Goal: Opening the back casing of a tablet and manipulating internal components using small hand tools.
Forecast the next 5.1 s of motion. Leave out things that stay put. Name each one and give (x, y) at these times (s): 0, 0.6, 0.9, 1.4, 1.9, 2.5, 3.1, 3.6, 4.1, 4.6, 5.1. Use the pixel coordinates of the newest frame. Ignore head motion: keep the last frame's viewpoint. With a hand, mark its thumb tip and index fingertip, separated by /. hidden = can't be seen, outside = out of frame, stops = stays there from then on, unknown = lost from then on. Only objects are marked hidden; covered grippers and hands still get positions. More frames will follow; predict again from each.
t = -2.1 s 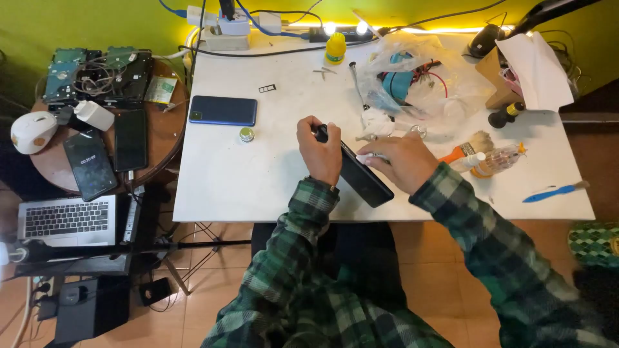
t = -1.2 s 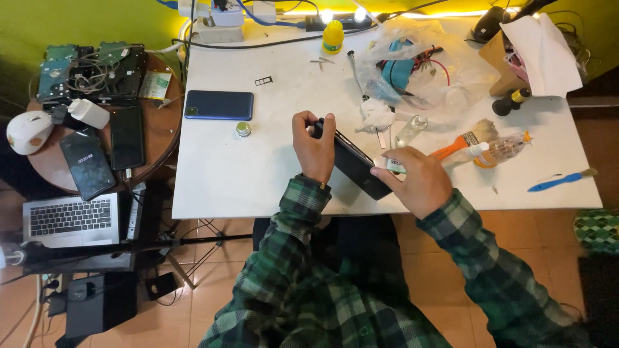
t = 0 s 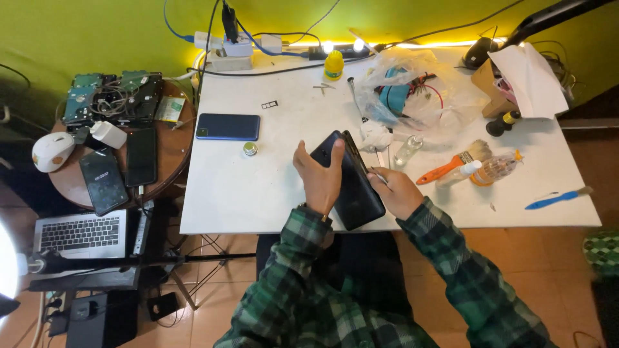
tablet body with yellow-taped battery: (360, 166) (340, 146) (352, 144) (334, 155) (340, 161) (354, 156) (351, 154) (342, 155) (343, 154) (345, 156) (359, 153)
black tablet back cover: (348, 182) (332, 145) (329, 139) (273, 129) (286, 145) (297, 147) stops
small green and white pry card: (378, 176) (363, 164) (362, 161) (369, 163) (378, 165) (390, 158) (388, 158) (377, 159) (377, 159) (378, 161) (388, 156)
left hand: (339, 141)/(302, 144) (343, 190)/(304, 137) (337, 183)/(303, 140) (262, 160)/(270, 139) (289, 165)/(287, 154) (283, 159)/(276, 143) (323, 163)/(325, 152) (324, 165)/(324, 158) (323, 167)/(324, 157) (315, 164)/(319, 157) (297, 171)/(295, 164)
right hand: (370, 172)/(364, 173) (347, 169)/(345, 161) (347, 165)/(346, 158) (352, 165)/(351, 159) (360, 170)/(359, 161) (373, 157)/(373, 152) (369, 154)/(368, 149) (359, 159)/(359, 151) (365, 158)/(361, 150) (368, 159)/(363, 153) (379, 154)/(370, 152)

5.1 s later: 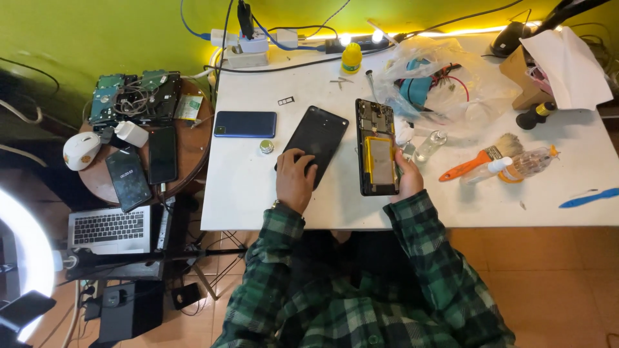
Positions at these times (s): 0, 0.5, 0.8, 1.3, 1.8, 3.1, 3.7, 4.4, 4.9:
tablet body with yellow-taped battery: (377, 148) (378, 148) (377, 149) (375, 148) (376, 148) (304, 107) (325, 110) (345, 134) (339, 140)
black tablet back cover: (313, 145) (302, 143) (309, 132) (309, 134) (302, 142) (302, 142) (302, 142) (289, 148) (239, 140)
small green and white pry card: (408, 151) (408, 151) (408, 150) (406, 149) (408, 149) (337, 106) (349, 112) (370, 135) (368, 137)
blue smartphone: (245, 124) (245, 124) (245, 124) (245, 124) (245, 124) (244, 86) stops
small round green-labelled tin: (266, 147) (266, 147) (266, 147) (266, 147) (266, 147) (266, 147) (260, 147) (298, 160) (246, 147)
left hand: (313, 167)/(311, 160) (314, 160)/(306, 150) (329, 153)/(314, 140) (340, 160)/(315, 141) (280, 138)/(282, 131) (258, 97)/(238, 87) (269, 152)/(263, 137) (309, 161)/(296, 156) (258, 147)/(245, 143)
right hand: (399, 150)/(389, 148) (399, 147)/(389, 145) (398, 147)/(388, 144) (395, 149)/(387, 146) (398, 148)/(388, 146) (321, 105)/(318, 104) (339, 114)/(333, 116) (357, 136)/(350, 137) (355, 138)/(352, 139)

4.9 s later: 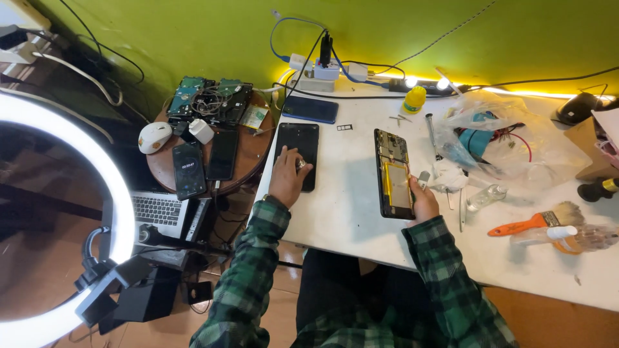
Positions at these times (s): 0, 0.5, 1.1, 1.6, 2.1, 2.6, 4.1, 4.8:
tablet body with yellow-taped battery: (394, 175) (382, 181) (381, 182) (382, 184) (391, 184) (394, 185) (401, 192) (404, 190)
small green and white pry card: (424, 178) (417, 181) (416, 182) (417, 183) (428, 188) (432, 190) (440, 197) (444, 196)
small round green-labelled tin: (301, 164) (293, 160) (301, 157) (292, 206) hidden hidden (292, 201) (292, 201)
left hand: (313, 167)/(301, 161) (299, 167)/(298, 152) (306, 162)/(302, 149) (298, 212)/(293, 193) (347, 185)/(340, 170) (305, 199)/(312, 193) (392, 188)/(388, 175) (387, 188)/(389, 172)
right hand: (411, 177)/(406, 177) (404, 180)/(399, 176) (401, 181)/(396, 177) (400, 181)/(394, 178) (414, 185)/(411, 181) (415, 185)/(411, 181) (430, 189)/(419, 194) (430, 190)/(423, 192)

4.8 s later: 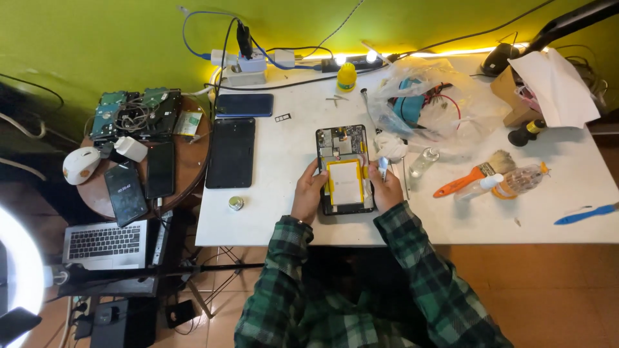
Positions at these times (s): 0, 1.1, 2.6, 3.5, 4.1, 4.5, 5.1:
tablet body with yellow-taped battery: (344, 169) (339, 166) (351, 166) (282, 164) (303, 178) (290, 181) (336, 165)
small green and white pry card: (383, 168) (368, 183) hidden (356, 199) stops
metal tweezers: hidden hidden (388, 161) (374, 179) (319, 137) (295, 118) (400, 134)
left hand: (326, 170)/(327, 154) (320, 172)/(319, 153) (334, 171)/(333, 154) (264, 174)/(260, 161) (282, 177)/(284, 163) (269, 182)/(273, 167) (322, 168)/(318, 153)
right hand: (368, 164)/(364, 167) (373, 172)/(381, 161) (386, 168)/(393, 176) (394, 170)/(394, 168) (333, 164)/(333, 150) (288, 118)/(295, 116) (398, 128)/(390, 136)

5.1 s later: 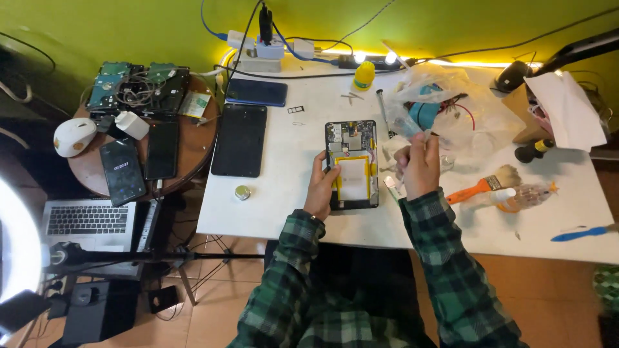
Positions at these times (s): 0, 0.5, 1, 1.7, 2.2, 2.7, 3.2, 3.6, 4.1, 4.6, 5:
tablet body with yellow-taped battery: (352, 164) (351, 171) (358, 177) stops
metal tweezers: (426, 140) (394, 155) (390, 167) (384, 174) stops
left hand: (338, 166)/(334, 150) (339, 168)/(334, 153) (344, 172)/(331, 148) (346, 171)/(350, 164) stops
right hand: (424, 133)/(413, 141) (377, 160)/(380, 152) (365, 168)/(373, 162) (368, 170)/(370, 167) stops

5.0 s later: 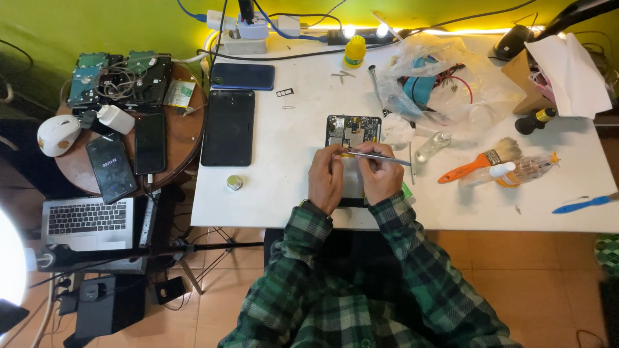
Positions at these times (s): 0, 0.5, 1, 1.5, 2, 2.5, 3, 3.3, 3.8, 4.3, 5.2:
metal tweezers: (379, 158) (378, 155) (369, 168) (355, 171) (377, 148) (376, 149) (370, 154) (368, 154) (374, 152) stops
left hand: (335, 156)/(343, 148) (335, 156)/(342, 148) (335, 156)/(331, 149) (335, 155)/(326, 147) (334, 152)/(320, 138) stops
right hand: (360, 153)/(364, 152) (361, 153)/(363, 149) (350, 153)/(352, 151) (338, 158)/(340, 153) (350, 148)/(358, 142) (352, 149)/(355, 144) (349, 147)/(349, 148) (349, 147)/(346, 147) (352, 147)/(352, 146) (354, 149)/(357, 147) (350, 148)/(351, 147)

